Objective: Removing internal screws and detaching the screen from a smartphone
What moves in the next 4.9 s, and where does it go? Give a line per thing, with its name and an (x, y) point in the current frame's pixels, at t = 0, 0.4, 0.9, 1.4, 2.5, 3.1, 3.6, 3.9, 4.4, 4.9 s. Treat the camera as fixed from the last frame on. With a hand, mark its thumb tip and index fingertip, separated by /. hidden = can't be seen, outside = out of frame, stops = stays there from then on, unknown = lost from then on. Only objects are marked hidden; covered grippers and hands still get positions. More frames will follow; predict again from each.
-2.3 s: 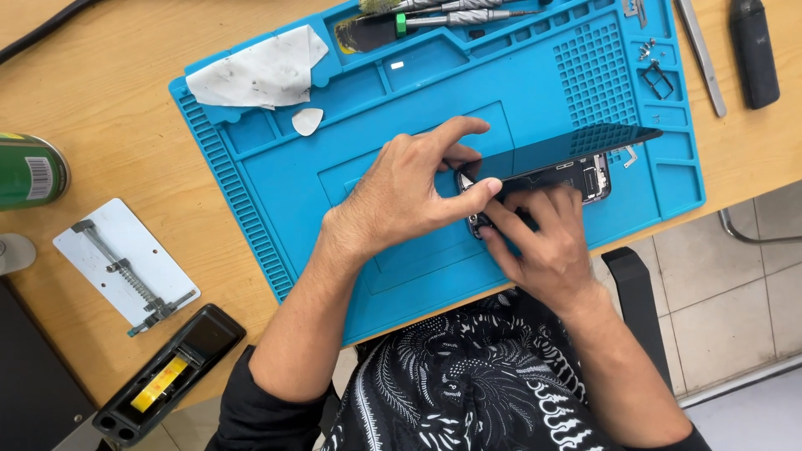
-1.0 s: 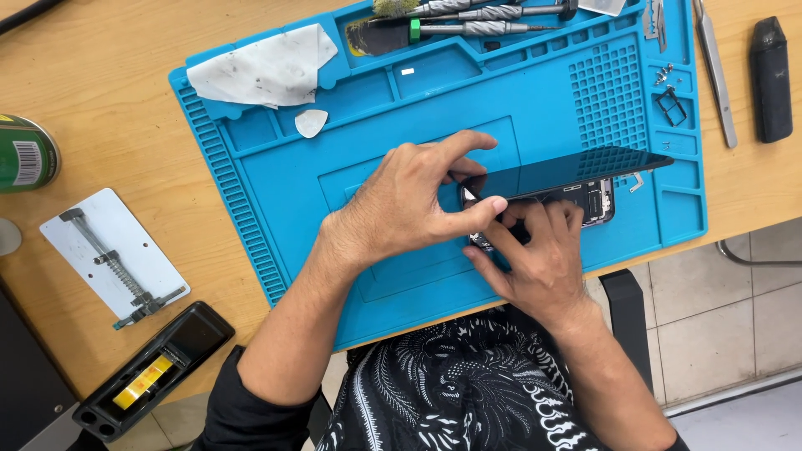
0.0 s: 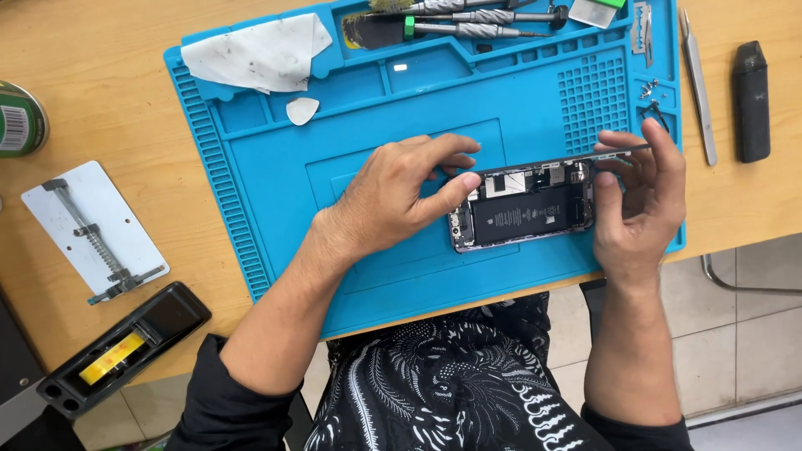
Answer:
opened black smartphone: (524, 202) (521, 200) (515, 201) (521, 201) (509, 201) (495, 203) (486, 201) (487, 202) (486, 199) (486, 196)
green-capped precision screwdriver: (469, 29) (469, 29) (469, 29) (469, 29) (469, 29) (469, 29) (437, 29) (483, 75) (588, 178) (581, 178)
left hand: (472, 181)/(476, 157) (469, 180)/(487, 153) (472, 182)/(496, 148) (464, 179)/(494, 137) (437, 187)/(477, 139) (427, 181)/(466, 140) (426, 179)/(463, 138) stops
right hand: (607, 170)/(648, 126) (603, 170)/(654, 121) (592, 210)/(661, 162) (615, 215)/(666, 173) (560, 227)/(580, 196) (622, 131)/(635, 103) (486, 20)/(479, 22) unknown

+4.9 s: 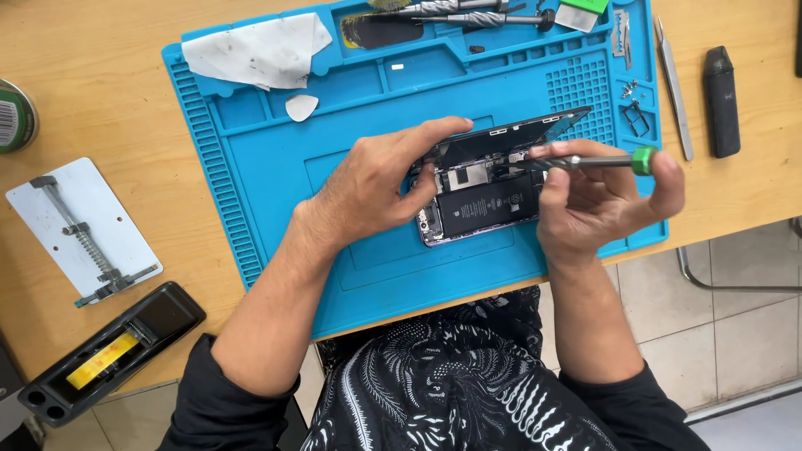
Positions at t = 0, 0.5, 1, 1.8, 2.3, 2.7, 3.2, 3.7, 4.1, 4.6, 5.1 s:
green-capped precision screwdriver: (576, 163) (686, 182) (513, 202) (669, 37) (572, 160) (560, 159) (556, 158) (539, 147) (538, 143) stops
right hand: (563, 163)/(650, 163) (650, 191)/(740, 160) (516, 196)/(514, 195) (666, 30)/outside (563, 161)/(640, 151) (547, 161)/(609, 150) (542, 160)/(603, 149) (518, 157)/(579, 133) (526, 155)/(576, 125) (539, 148)/(580, 114) (532, 151)/(579, 113)

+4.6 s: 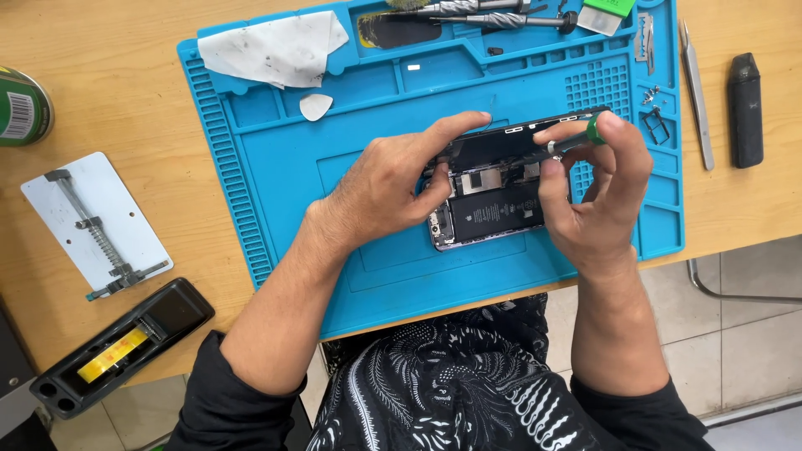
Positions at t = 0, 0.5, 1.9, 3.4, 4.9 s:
green-capped precision screwdriver: (559, 147) (557, 148) (711, 170) (676, 233) (543, 187)
right hand: (556, 156)/(602, 124) (549, 159)/(601, 123) (679, 166)/outside (633, 212)/(636, 203) (510, 198)/(632, 165)

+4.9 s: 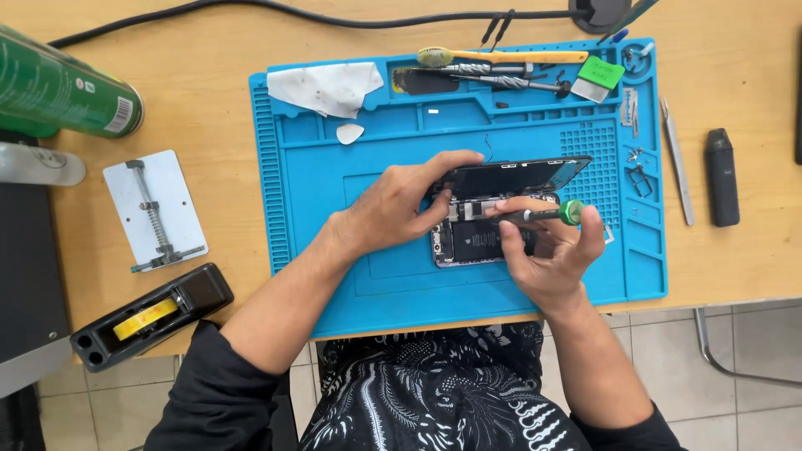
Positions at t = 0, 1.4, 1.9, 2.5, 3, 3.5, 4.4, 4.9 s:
green-capped precision screwdriver: (531, 215) (538, 214) (532, 210) (537, 205) (557, 205) (597, 247) (501, 264) (626, 245)
right hand: (505, 224)/(602, 200) (519, 220)/(583, 209) (515, 218)/(561, 199) (535, 214)/(573, 193) (529, 219)/(631, 190) (559, 243)/(574, 234) (516, 230)/(496, 212) (614, 219)/(614, 216)

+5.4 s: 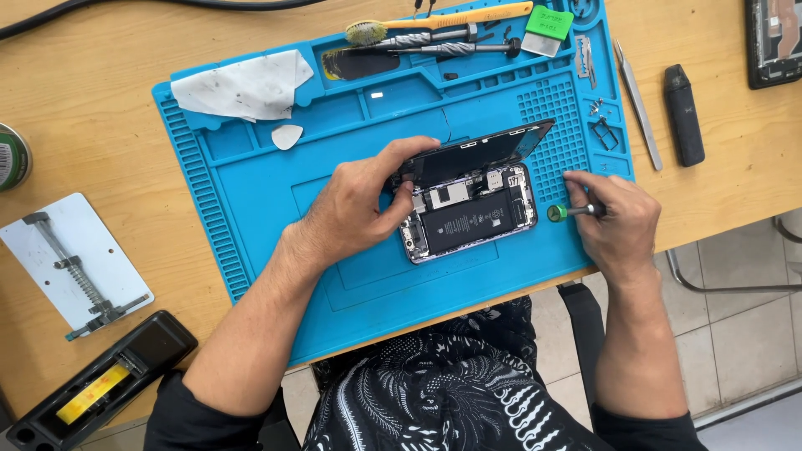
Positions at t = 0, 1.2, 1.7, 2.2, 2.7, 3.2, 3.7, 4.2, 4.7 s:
green-capped precision screwdriver: (579, 210) (510, 195) (505, 193) (499, 196) (505, 193) (497, 182) (627, 186) (633, 192) (580, 232)
right hand: (566, 182)/(566, 175) (488, 197)/(557, 187) (481, 198)/(544, 189) (476, 198)/(531, 197) (516, 191)/(538, 189) (481, 201)/(531, 172) (586, 188)/(638, 148) (599, 189)/(621, 181) (563, 212)/(562, 210)

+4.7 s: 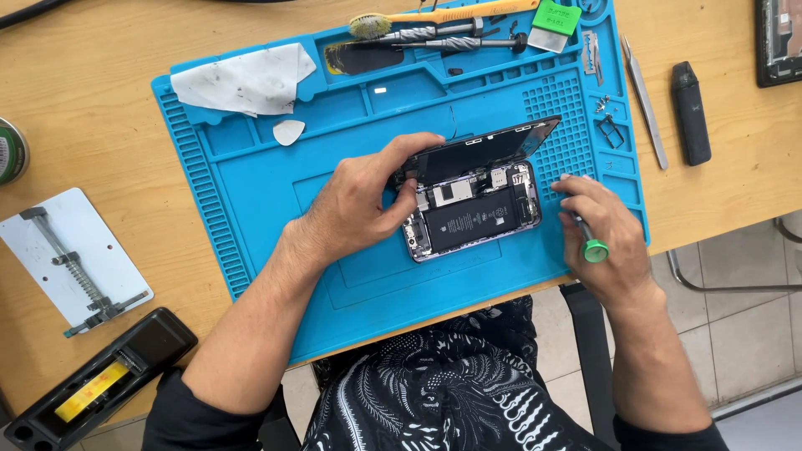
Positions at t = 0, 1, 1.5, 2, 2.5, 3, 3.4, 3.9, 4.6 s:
green-capped precision screwdriver: (584, 231) (513, 192) (480, 199) (474, 199) (475, 189) (468, 192) (491, 188) (646, 200) (561, 248)
right hand: (567, 210)/(566, 207) (482, 200)/(607, 184) (455, 203)/(518, 192) (452, 206)/(506, 195) (479, 194)/(509, 178) (473, 204)/(500, 181) (474, 203)/(532, 178) (620, 198)/(639, 188) (551, 220)/(548, 219)

